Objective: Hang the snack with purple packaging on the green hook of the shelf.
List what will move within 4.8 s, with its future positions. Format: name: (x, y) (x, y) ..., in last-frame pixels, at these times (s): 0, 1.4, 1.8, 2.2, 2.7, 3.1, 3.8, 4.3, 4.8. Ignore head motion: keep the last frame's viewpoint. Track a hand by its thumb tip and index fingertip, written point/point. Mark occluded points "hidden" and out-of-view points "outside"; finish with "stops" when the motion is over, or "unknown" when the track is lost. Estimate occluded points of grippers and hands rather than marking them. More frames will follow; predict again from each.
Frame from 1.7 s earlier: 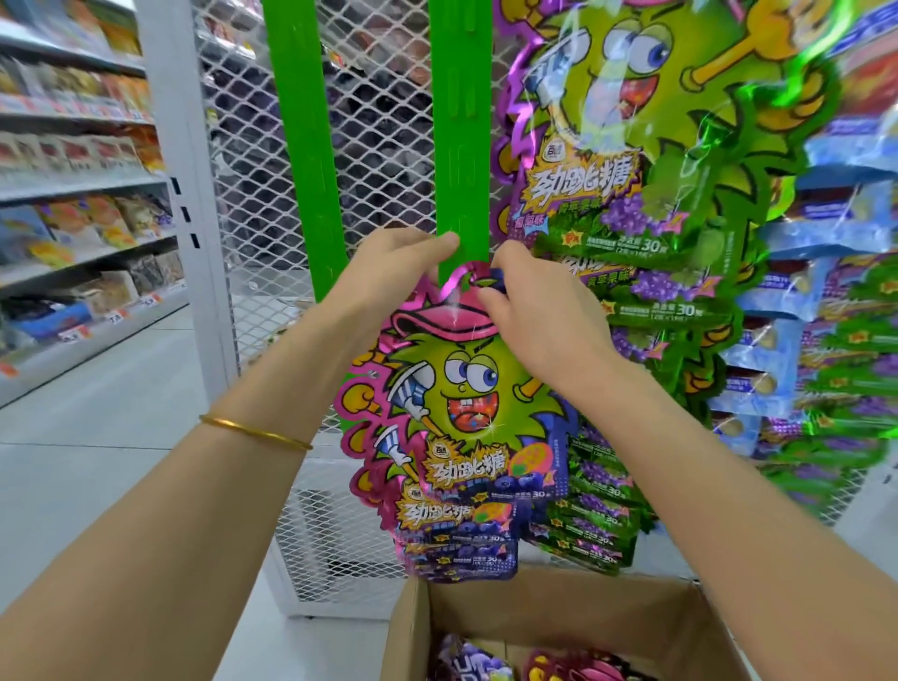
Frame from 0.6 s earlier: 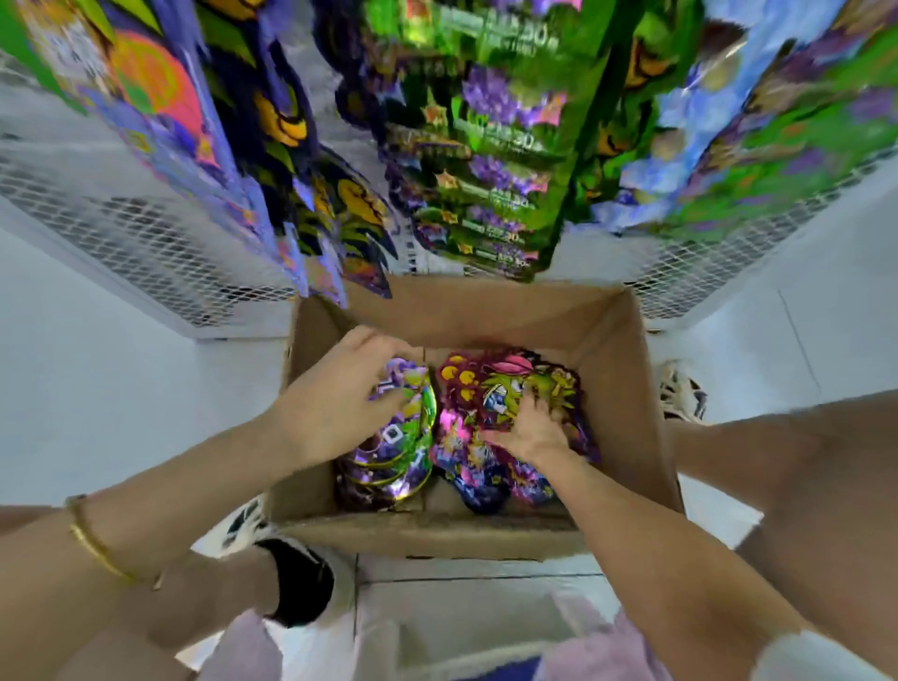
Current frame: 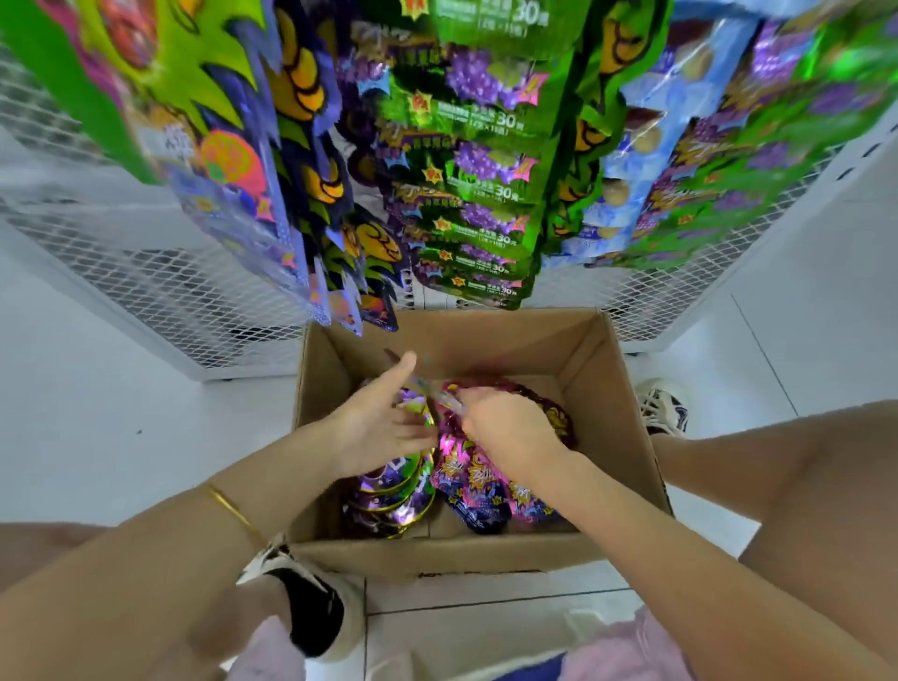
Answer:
purple cartoon candy packet: (456, 407) hidden hidden outside outside stops
purple cartoon candy packet: hidden hidden hidden hidden hidden (516, 482) (520, 448) (432, 428) (352, 446)

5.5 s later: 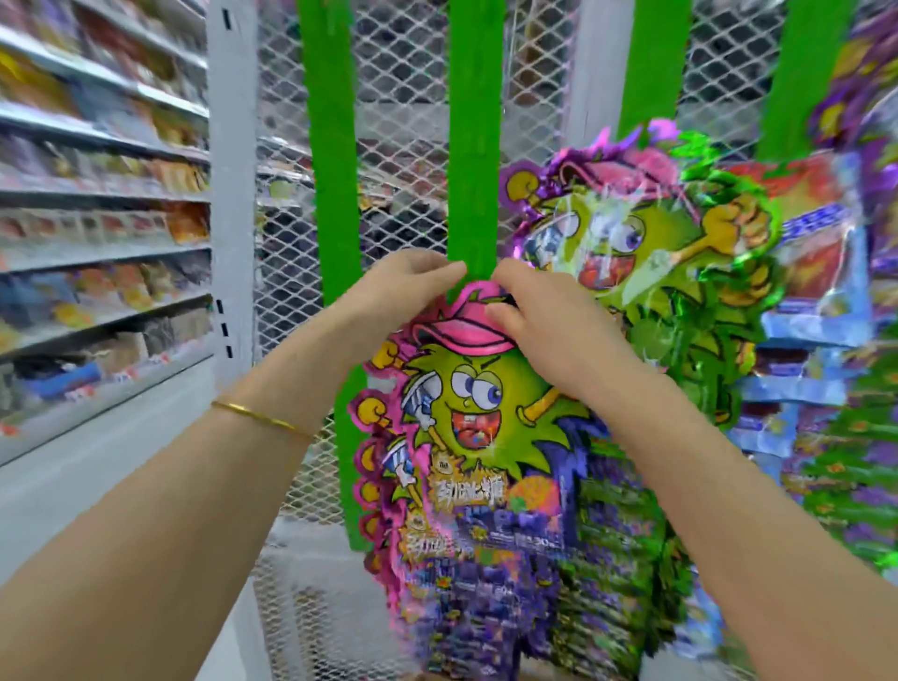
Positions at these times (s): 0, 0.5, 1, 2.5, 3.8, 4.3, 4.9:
purple cartoon candy packet: (480, 424) (480, 407) (465, 413) (442, 484) stops
purple cartoon candy packet: outside outside outside outside outside outside (499, 396)
left hand: (471, 264)/(470, 267) (468, 256)/(465, 277) (460, 255)/(453, 278) outside outside outside (469, 202)/(460, 223)
right hand: (480, 303)/(498, 300) (475, 280)/(497, 279) (465, 280)/(483, 275) outside outside outside (491, 274)/(525, 282)

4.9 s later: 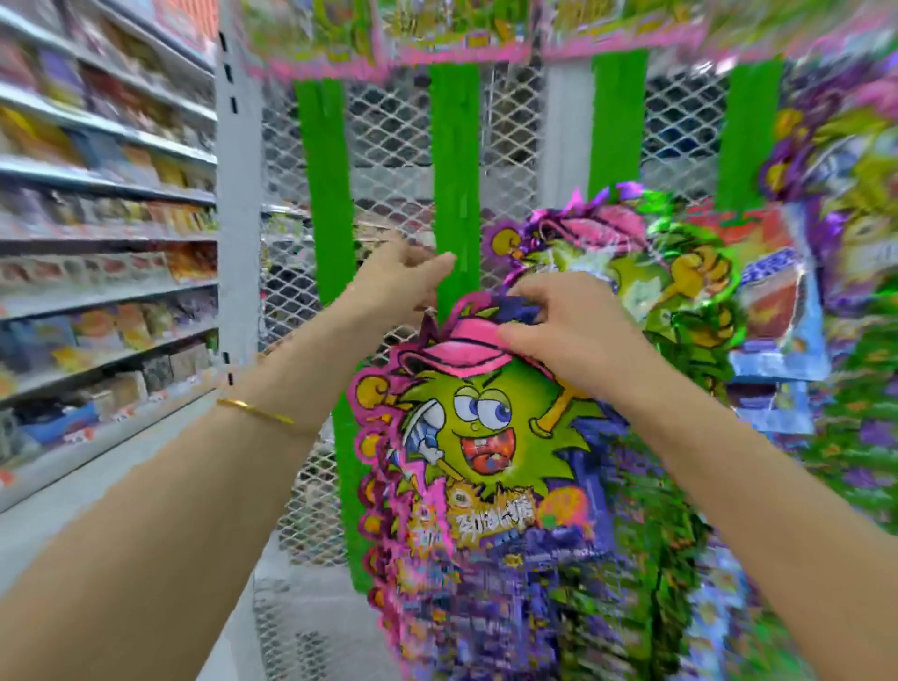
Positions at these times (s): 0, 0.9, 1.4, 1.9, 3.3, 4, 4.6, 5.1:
purple cartoon candy packet: (491, 442) (474, 424) (468, 516) stops
purple cartoon candy packet: hidden hidden hidden outside outside (509, 477) (468, 343) (463, 376)
left hand: (458, 259)/(450, 278) (449, 249)/(444, 274) (443, 375)/(418, 321) outside outside (437, 259)/(440, 257) (457, 195)/(445, 227) (462, 279)/(454, 243)
right hand: (479, 328)/(511, 334) (469, 302)/(494, 299) (516, 359)/(533, 323) outside outside (504, 354)/(517, 349) (465, 211)/(481, 210) (460, 267)/(487, 250)

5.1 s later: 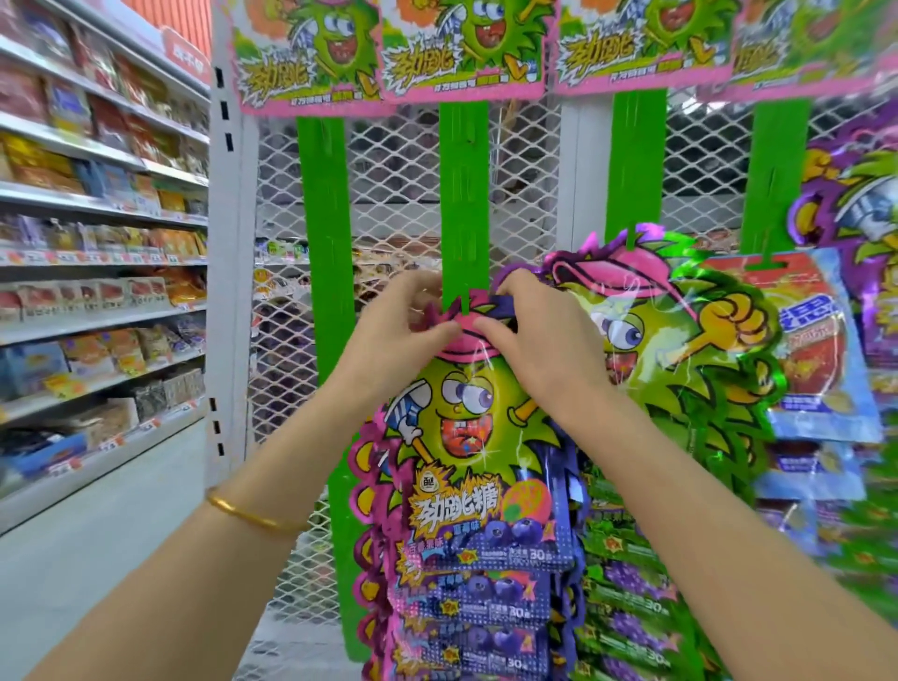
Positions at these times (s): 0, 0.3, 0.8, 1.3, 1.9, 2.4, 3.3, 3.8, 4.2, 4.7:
purple cartoon candy packet: (470, 435) (483, 490) (483, 490) (483, 490) (483, 490) (483, 490) (483, 490) (483, 490) (483, 490) hidden
purple cartoon candy packet: hidden hidden outside outside outside outside (490, 349) (491, 366) (455, 373) (455, 373)
left hand: (468, 325)/(459, 286) (474, 463)/(450, 405) outside outside outside outside (447, 188)/(441, 213) (446, 192)/(447, 221) (438, 320)/(425, 269) outside
right hand: (467, 313)/(495, 293) (554, 425)/(562, 391) outside outside outside outside (467, 210)/(463, 194) (474, 229)/(473, 215) (509, 294)/(516, 240) outside

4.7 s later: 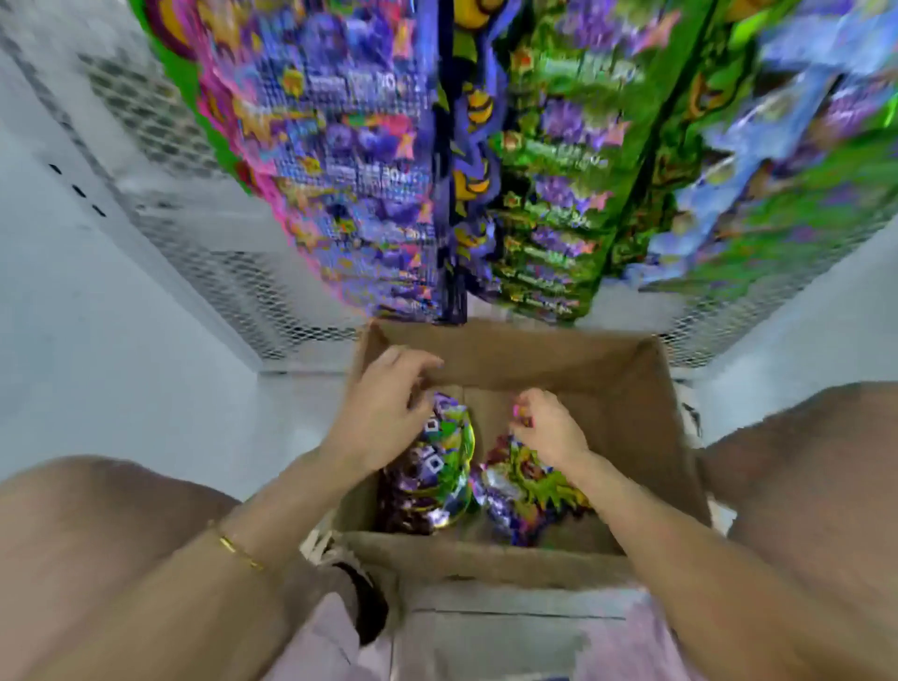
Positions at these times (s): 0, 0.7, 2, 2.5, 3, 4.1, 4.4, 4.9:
purple cartoon candy packet: (530, 484) (554, 469) (442, 377) hidden hidden hidden hidden hidden
left hand: (430, 395)/(441, 371) (425, 409)/(436, 384) (411, 289)/(400, 143) unknown
right hand: (511, 428)/(519, 402) (513, 476)/(501, 458) (485, 332)/(518, 343) unknown

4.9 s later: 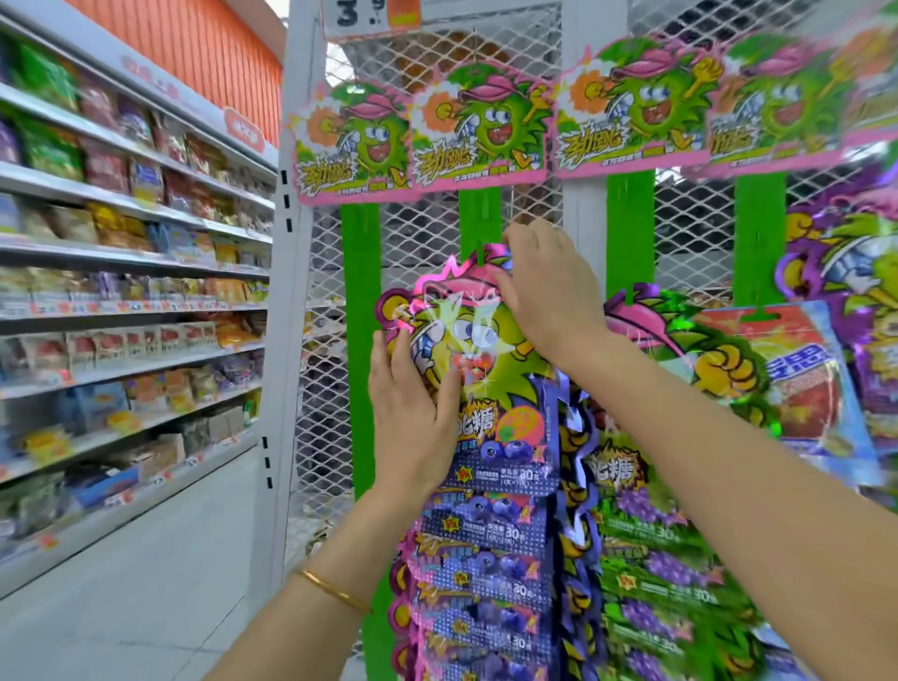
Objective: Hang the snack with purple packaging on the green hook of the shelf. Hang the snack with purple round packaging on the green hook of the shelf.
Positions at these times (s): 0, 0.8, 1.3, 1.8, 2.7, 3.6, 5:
left hand: (456, 364)/(406, 321) outside outside outside outside (403, 644)/(365, 639) outside
right hand: (507, 267)/(514, 242) outside outside outside outside outside outside

